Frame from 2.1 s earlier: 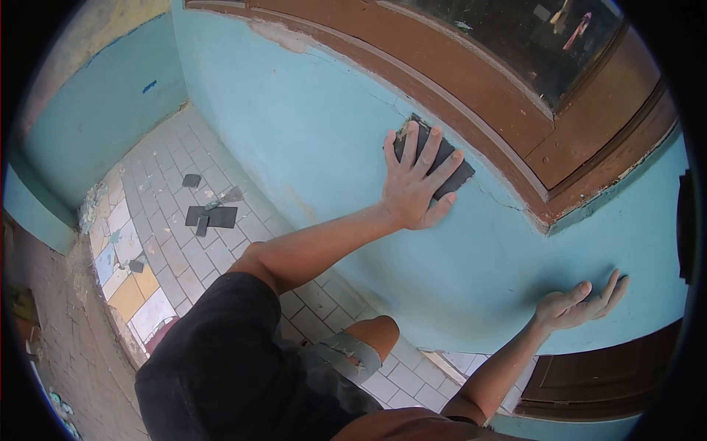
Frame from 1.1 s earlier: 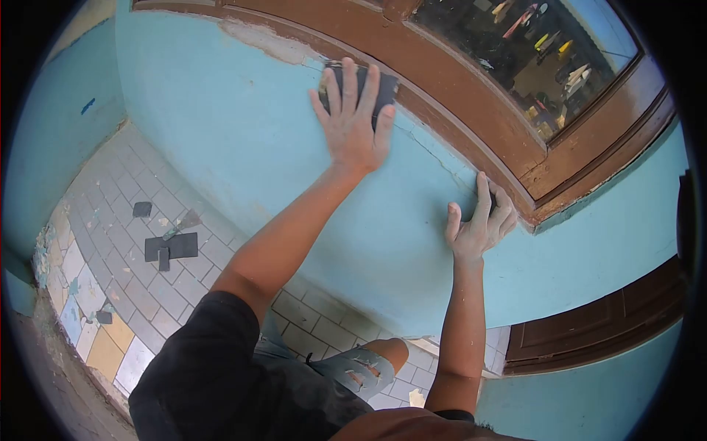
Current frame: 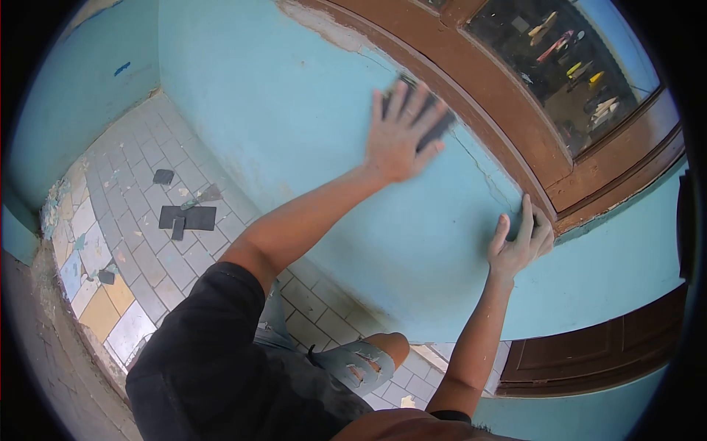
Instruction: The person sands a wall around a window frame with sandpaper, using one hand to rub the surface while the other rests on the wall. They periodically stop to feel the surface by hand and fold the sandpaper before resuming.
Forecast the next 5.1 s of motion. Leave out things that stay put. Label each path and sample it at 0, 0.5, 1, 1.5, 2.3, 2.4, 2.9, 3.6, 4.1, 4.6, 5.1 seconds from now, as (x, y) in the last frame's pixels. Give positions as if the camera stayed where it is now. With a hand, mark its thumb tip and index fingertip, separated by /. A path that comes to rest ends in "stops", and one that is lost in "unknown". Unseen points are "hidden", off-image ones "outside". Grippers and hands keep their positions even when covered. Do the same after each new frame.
dark folded sandpaper sheet: (415, 112) (404, 93) (452, 177) (448, 152) (443, 167) (365, 94) (376, 123) (332, 91) (371, 96) (407, 175) (420, 217)
left hand: (440, 144)/(439, 102) (432, 102)/(409, 65) (461, 214)/(478, 181) (457, 184)/(471, 153) (449, 197)/(466, 174) (417, 115)/(401, 80) (411, 133)/(384, 102) (369, 92)/(325, 81) (417, 104)/(364, 79) (435, 207)/(416, 162) (424, 256)/(437, 223)
right hand: (499, 213)/(528, 197) (514, 224)/(540, 213) (516, 221)/(541, 214) (513, 223)/(538, 215) (511, 224)/(538, 216) (511, 224)/(537, 216) (509, 218)/(537, 213) (514, 214)/(537, 212) stops

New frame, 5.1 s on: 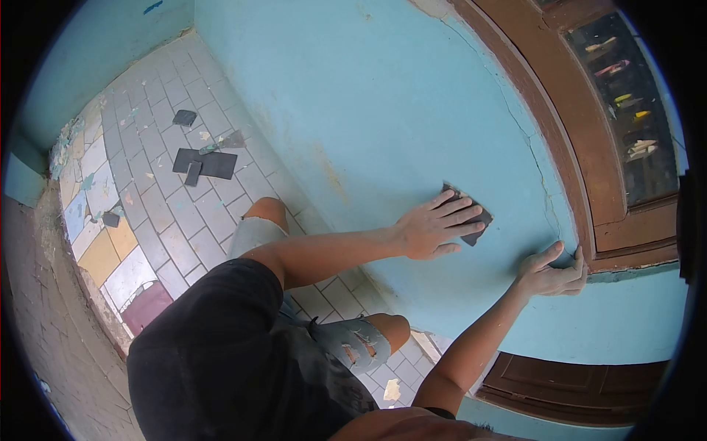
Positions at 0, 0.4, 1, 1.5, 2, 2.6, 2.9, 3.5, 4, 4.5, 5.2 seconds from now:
dark folded sandpaper sheet: (463, 214) (452, 177) (479, 188) (470, 114) (481, 74) (517, 182) (479, 97) (407, 19) (459, 66) (486, 163) (480, 84)
left hand: (458, 256)/(480, 225) (458, 223)/(467, 177) (468, 223)/(493, 195) (488, 159)/(482, 105) (518, 136)/(512, 82) (497, 221)/(531, 194) (492, 150)/(501, 96) (455, 37)/outside (496, 119)/(471, 56) (482, 208)/(501, 154) (508, 142)/(497, 81)

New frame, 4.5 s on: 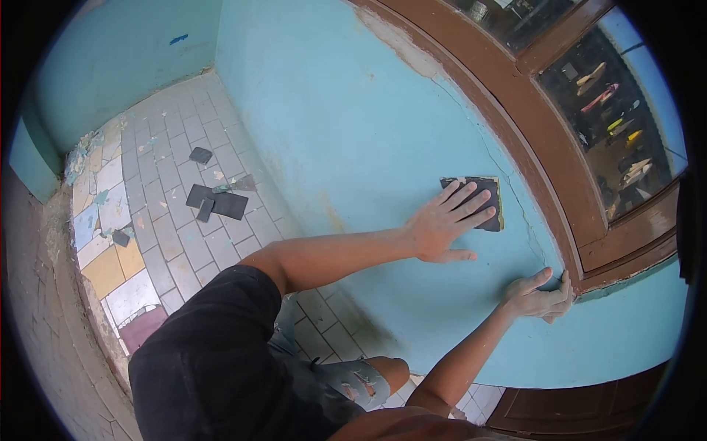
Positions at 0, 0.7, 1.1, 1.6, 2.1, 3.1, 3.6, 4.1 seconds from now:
dark folded sandpaper sheet: (473, 204) (465, 134) (483, 150) (495, 254) (474, 239) (372, 163) (400, 197) (411, 247)
left hand: (471, 245)/(485, 194) (491, 184)/(480, 130) (504, 200)/(499, 149) (481, 286)/(509, 254) (461, 275)/(487, 250) (390, 167)/(367, 150) (432, 223)/(404, 189) (439, 283)/(414, 242)
right hand: (550, 268)/(569, 273) (546, 265)/(567, 270) (545, 269)/(566, 272) (543, 270)/(567, 272) (540, 275)/(565, 274) (536, 268)/(565, 273) stops

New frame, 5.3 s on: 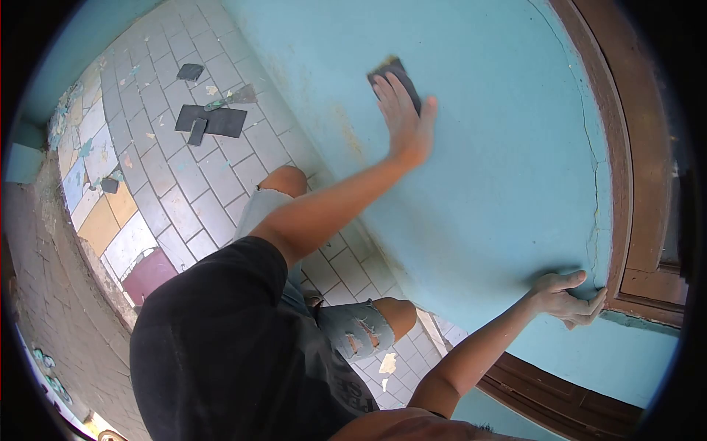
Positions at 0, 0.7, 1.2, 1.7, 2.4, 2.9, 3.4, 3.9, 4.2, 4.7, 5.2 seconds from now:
dark folded sandpaper sheet: (394, 87) (456, 75) (391, 11) (444, 30) (527, 63) (553, 248) (560, 304) (542, 285) (555, 339) (565, 342) (554, 347)
left hand: (438, 98)/(386, 76) (503, 135)/(457, 59) (471, 59)/(411, 12) (502, 69)/(455, 12) (544, 123)/(539, 56) (511, 229)/(541, 243) (575, 130)/(611, 110) (572, 134)/(602, 100) (574, 132)/(602, 101) (571, 125)/(601, 102) (569, 127)/(603, 107)
right hand: (585, 273)/(605, 286) (582, 277)/(604, 288) (588, 276)/(608, 289) (589, 274)/(607, 291) (582, 277)/(605, 292) (529, 252)/(572, 252) (560, 262)/(576, 300) (534, 245)/(556, 279) (563, 304)/(569, 329) (569, 292)/(579, 328) (562, 310)/(556, 344)

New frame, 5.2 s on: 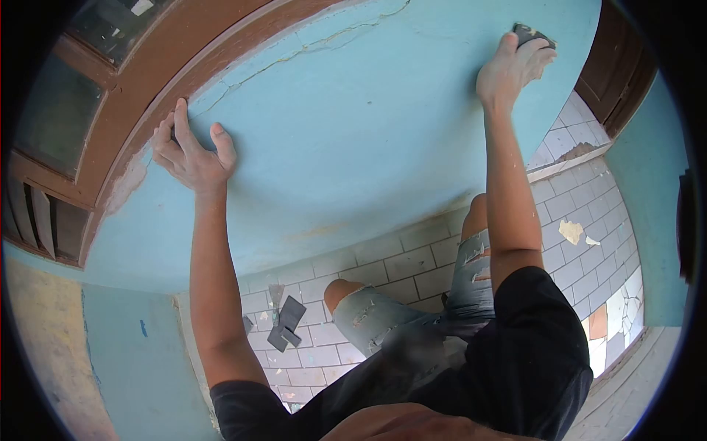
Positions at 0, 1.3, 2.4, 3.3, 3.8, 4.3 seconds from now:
dark folded sandpaper sheet: (531, 45) (404, 123) (429, 30) (463, 37) (476, 33) (490, 29)
right hand: (470, 39)/(531, 39) (385, 173)/(385, 118) (392, 56)/(441, 9) (428, 85)/(445, 24) unknown

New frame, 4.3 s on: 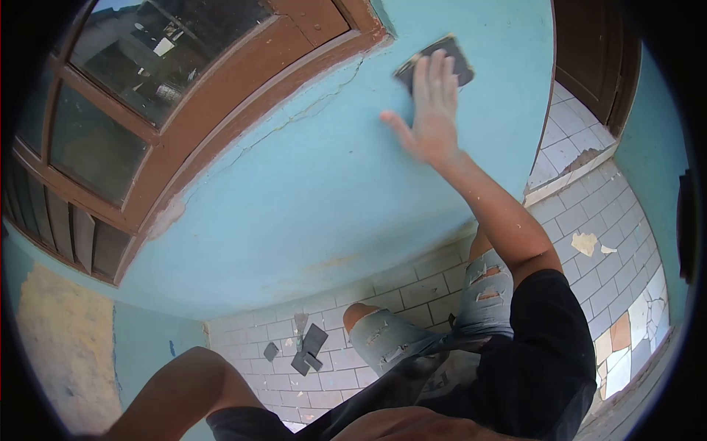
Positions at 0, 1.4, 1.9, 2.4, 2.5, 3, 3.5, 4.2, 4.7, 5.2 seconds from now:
dark folded sandpaper sheet: (434, 69) (529, 32) (526, 50) (490, 97) (467, 106) (524, 139) (539, 91) (539, 92) (531, 117) (498, 122)
right hand: (387, 112)/(424, 61) (471, 40)/(516, 15) (486, 42)/(536, 43) (456, 110)/(501, 87) (440, 129)/(478, 93) (524, 127)/(530, 138) (536, 76)/(552, 91) (525, 87)/(550, 91) (521, 110)/(540, 115) (492, 125)/(515, 119)

